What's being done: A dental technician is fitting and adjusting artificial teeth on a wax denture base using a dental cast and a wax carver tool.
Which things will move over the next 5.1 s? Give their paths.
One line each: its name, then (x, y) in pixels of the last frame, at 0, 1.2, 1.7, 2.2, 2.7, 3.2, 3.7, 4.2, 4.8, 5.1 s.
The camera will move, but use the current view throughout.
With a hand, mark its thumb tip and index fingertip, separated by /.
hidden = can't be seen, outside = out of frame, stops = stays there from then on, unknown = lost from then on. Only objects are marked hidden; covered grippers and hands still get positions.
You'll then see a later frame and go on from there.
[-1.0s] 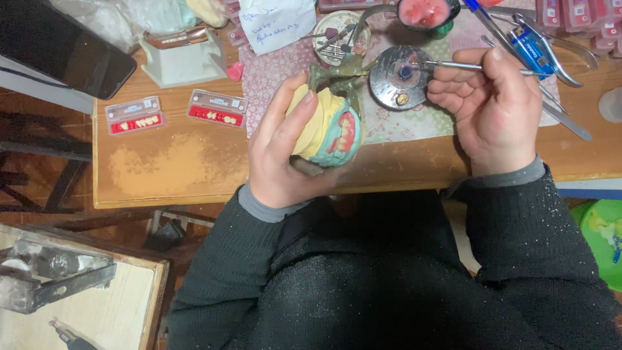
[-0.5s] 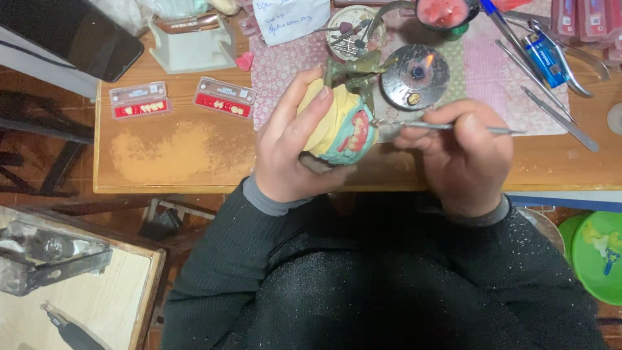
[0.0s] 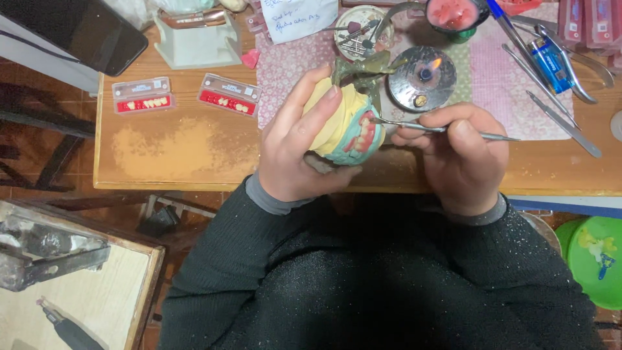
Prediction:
metal wax carver: (445, 129) (439, 149) (521, 76) (529, 43) (504, 71) (442, 138) (438, 148) (557, 43) (500, 126) (423, 151)
left hand: (357, 164)/(337, 89) (357, 163)/(335, 87) (356, 160)/(332, 89) (357, 156)/(336, 84) (357, 157)/(337, 82) (356, 153)/(331, 79) (360, 154)/(332, 79) (356, 156)/(328, 82) (357, 163)/(323, 80) (372, 159)/(302, 92)
right hand: (462, 125)/(431, 124) (460, 145)/(425, 145) (538, 74)/(503, 80) (549, 33)/(514, 38) (532, 55)/(495, 62) (471, 127)/(441, 131) (461, 140)/(433, 142) (570, 39)/(541, 40) (506, 102)/(481, 109) (366, 205)/(412, 166)

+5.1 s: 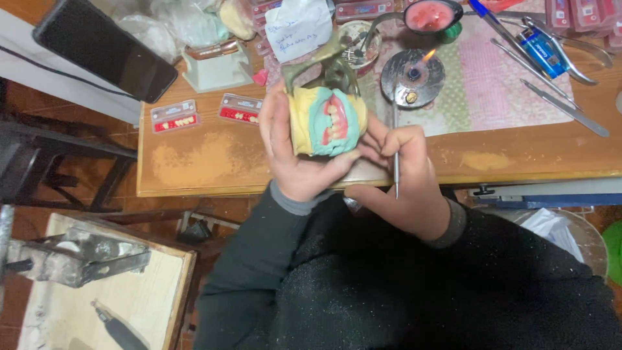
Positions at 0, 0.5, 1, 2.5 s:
yellow and teal dental cast on articulator: (328, 113) (349, 132) (347, 155) (348, 158)
metal wax carver: (396, 141) (435, 105) (396, 108) (398, 117)
left hand: (357, 153)/(282, 98) (388, 200)/(304, 137) (348, 178)/(292, 103) (344, 203)/(325, 118)
right hand: (352, 193)/(386, 154) (342, 185)/(405, 136) (355, 197)/(389, 139) (350, 207)/(390, 142)

